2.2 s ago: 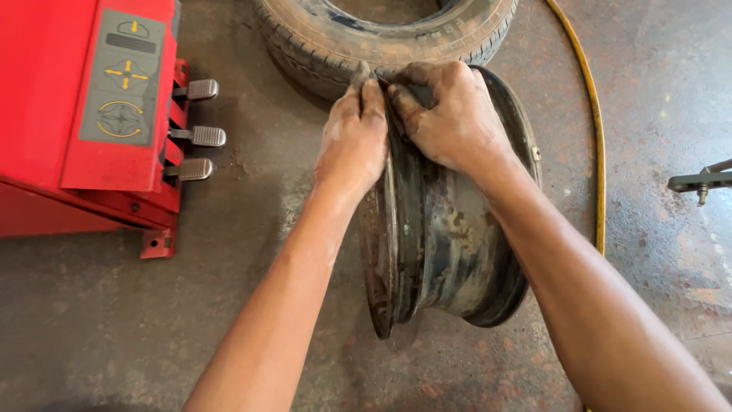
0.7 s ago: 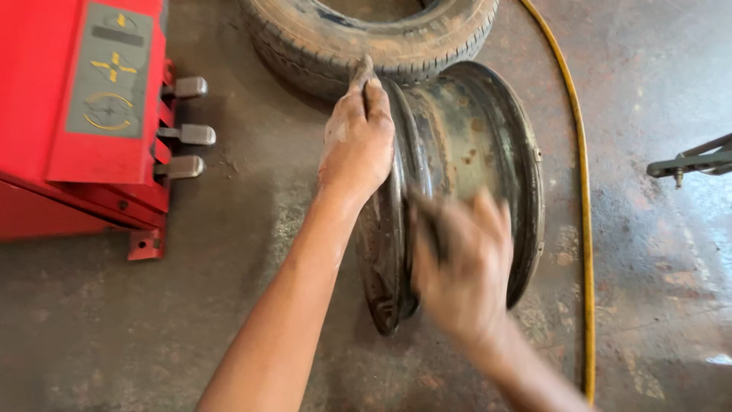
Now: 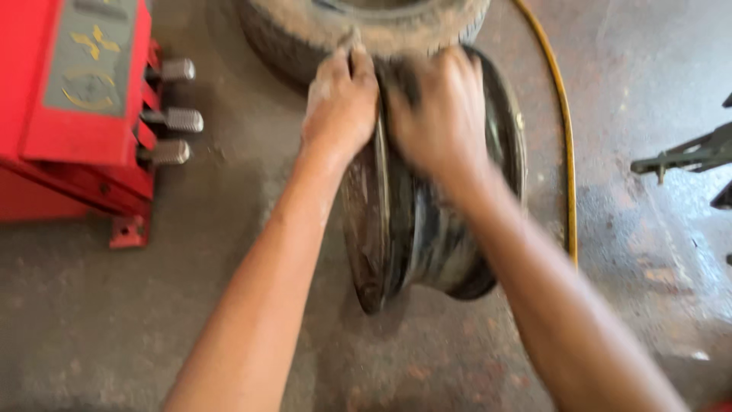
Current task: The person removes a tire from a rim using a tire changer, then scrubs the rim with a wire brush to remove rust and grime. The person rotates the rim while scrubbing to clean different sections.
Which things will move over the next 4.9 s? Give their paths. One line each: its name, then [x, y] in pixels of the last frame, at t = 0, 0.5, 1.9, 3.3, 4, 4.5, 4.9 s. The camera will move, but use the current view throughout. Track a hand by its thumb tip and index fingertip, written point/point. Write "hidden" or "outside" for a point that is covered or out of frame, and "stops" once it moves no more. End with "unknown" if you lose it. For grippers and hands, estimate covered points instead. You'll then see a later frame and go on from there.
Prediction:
rusty steel wheel rim: [435, 177] [435, 174] [438, 170] [440, 196] stops
folded brown sandpaper: [403, 80] [416, 162] [411, 191] [396, 80] [394, 79] [389, 68] [396, 84]
left hand: [366, 59]/[352, 37] [361, 56]/[348, 50] [367, 79]/[364, 44] [374, 90]/[359, 63] [369, 107]/[357, 74] [371, 109]/[359, 85] [371, 90]/[361, 67]
right hand: [395, 93]/[405, 72] [398, 132]/[406, 120] [405, 164]/[408, 144] [397, 94]/[404, 79] [389, 98]/[399, 82] [382, 79]/[388, 62] [398, 90]/[407, 79]

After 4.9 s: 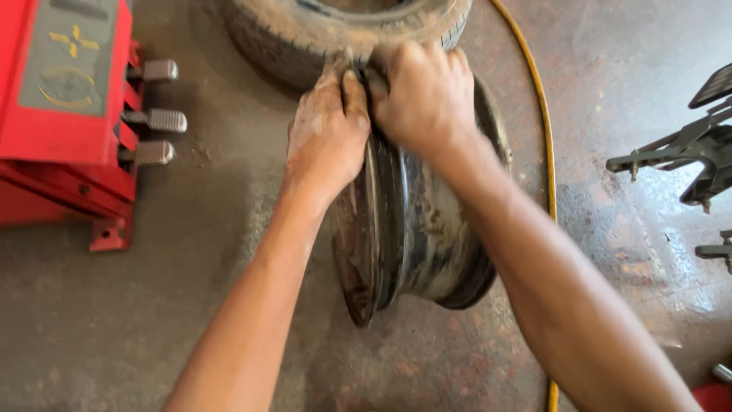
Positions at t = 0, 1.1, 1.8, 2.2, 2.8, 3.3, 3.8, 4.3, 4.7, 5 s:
rusty steel wheel rim: [421, 192] [426, 213] [427, 205] [434, 204] [426, 220] [418, 208] [414, 217] [410, 189] stops
folded brown sandpaper: [376, 77] [398, 136] [412, 167] [413, 131] [530, 196] [513, 188] [457, 140] [365, 57] [372, 88] [366, 91]
left hand: [352, 83]/[342, 59] [374, 167]/[365, 114] [381, 178]/[368, 122] [382, 143]/[367, 92] [383, 320]/[373, 278] [359, 297]/[344, 276] [327, 123]/[302, 82] [324, 66]/[310, 40] [322, 71]/[314, 46] [321, 73]/[312, 43]
right hand: [379, 83]/[388, 72] [388, 142]/[398, 123] [400, 158]/[408, 149] [402, 143]/[411, 127] [547, 170]/[561, 164] [521, 158]/[534, 136] [455, 116]/[463, 94] [353, 74]/[371, 58] [361, 96]/[373, 79] [351, 98]/[364, 83]

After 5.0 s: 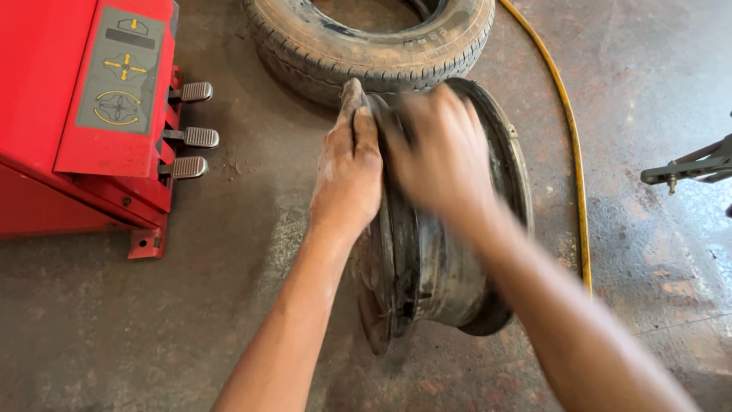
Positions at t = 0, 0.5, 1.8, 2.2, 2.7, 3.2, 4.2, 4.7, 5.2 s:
folded brown sandpaper: [400, 124] [391, 87] [402, 124] [405, 128] [427, 211] [422, 230] [427, 147] [431, 172] [443, 173]
left hand: [362, 110]/[353, 84] [366, 117]/[357, 87] [374, 122]/[362, 92] [374, 136]/[362, 104] [386, 160]/[375, 117] [385, 144]/[371, 109] [380, 135]/[368, 104] [387, 142]/[375, 109] [394, 148]/[369, 118]
right hand: [388, 130]/[399, 116] [383, 97]/[402, 92] [394, 131]/[404, 123] [394, 134]/[405, 122] [417, 184]/[422, 150] [416, 208]/[423, 183] [427, 157]/[435, 145] [442, 194]/[436, 150] [442, 206]/[426, 161]

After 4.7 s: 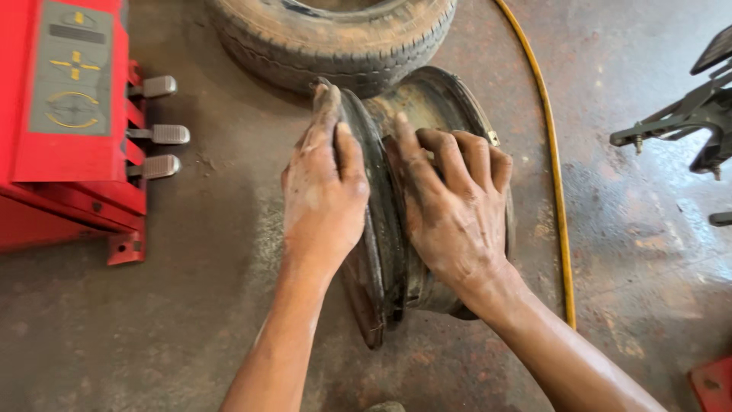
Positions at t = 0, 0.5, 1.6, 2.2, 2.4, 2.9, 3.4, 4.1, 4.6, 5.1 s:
rusty steel wheel rim: [417, 204] [418, 210] [419, 213] [410, 219] [417, 216] [426, 208] [423, 212] [425, 208] [422, 215] [416, 206]
folded brown sandpaper: [396, 160] [409, 161] [400, 143] [391, 166] [403, 193] [421, 207] [403, 136] [419, 223] [403, 206] [394, 221]
left hand: [344, 129]/[327, 90] [352, 135]/[321, 101] [355, 156]/[333, 113] [349, 140]/[335, 103] [344, 127]/[332, 95] [344, 118]/[333, 91] [345, 124]/[329, 95] [348, 104]/[339, 70] [335, 105]/[321, 69] [330, 101]/[319, 66]
right hand: [409, 184]/[399, 136] [409, 198]/[389, 148] [392, 156]/[387, 125] [402, 195]/[388, 153] [408, 220]/[393, 173] [422, 224]/[417, 177] [404, 152]/[401, 124] [426, 236]/[431, 219] [378, 171]/[393, 154] [377, 191]/[388, 177]

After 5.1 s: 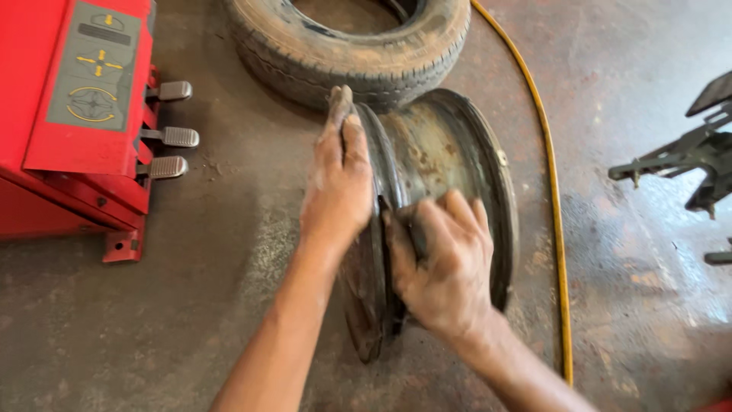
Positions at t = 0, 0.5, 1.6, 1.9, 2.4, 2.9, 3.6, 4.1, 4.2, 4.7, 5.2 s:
rusty steel wheel rim: [427, 217] [428, 215] [422, 224] [423, 248] [422, 233] [417, 223] [426, 226] [427, 215] stops
folded brown sandpaper: [407, 229] [402, 149] [405, 225] [382, 136] [399, 199] [402, 192] [397, 141] [420, 241] [417, 216] [386, 135] [376, 109]
left hand: [352, 118]/[343, 88] [354, 120]/[347, 91] [358, 134]/[346, 98] [361, 153]/[345, 112] [362, 162]/[329, 110] [363, 168]/[335, 129] [367, 152]/[339, 111] [365, 143]/[336, 105] [362, 139]/[335, 104] [355, 133]/[332, 100] [355, 116]/[332, 93]
right hand: [392, 200]/[403, 188] [388, 151]/[402, 147] [398, 199]/[406, 170] [371, 136]/[386, 125] [390, 179]/[392, 159] [385, 172]/[392, 151] [377, 143]/[389, 135] [399, 209]/[403, 195] [397, 194]/[402, 185] [389, 156]/[392, 130] [382, 128]/[387, 110]

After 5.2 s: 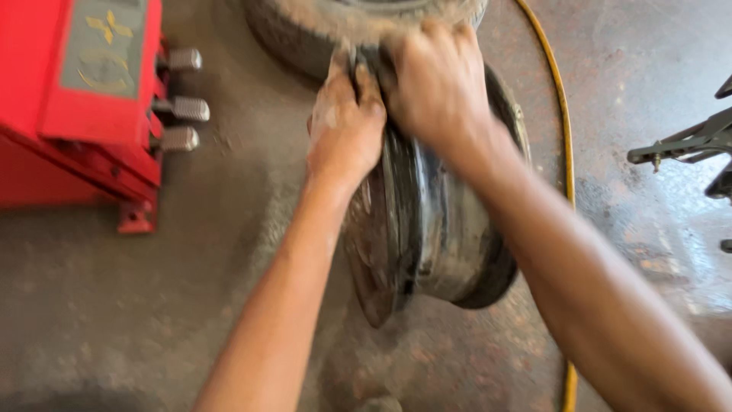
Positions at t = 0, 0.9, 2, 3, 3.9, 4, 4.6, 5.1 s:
rusty steel wheel rim: [437, 183] [434, 187] [424, 175] [430, 176] [434, 188] [429, 184] [434, 193] [432, 201]
folded brown sandpaper: [387, 66] [536, 186] [398, 159] [419, 209] [412, 125] [375, 53] [419, 182] [394, 107]
left hand: [364, 76]/[340, 52] [385, 278]/[361, 262] [347, 49]/[329, 21] [346, 58]/[326, 41] [362, 107]/[343, 70] [364, 104]/[348, 70] [361, 93]/[337, 65] [372, 133]/[338, 102]
right hand: [393, 88]/[398, 68] [534, 193]/[558, 161] [429, 195]/[383, 139] [401, 192]/[412, 189] [393, 126]/[401, 114] [374, 72]/[387, 61] [403, 151]/[410, 139] [385, 119]/[396, 113]

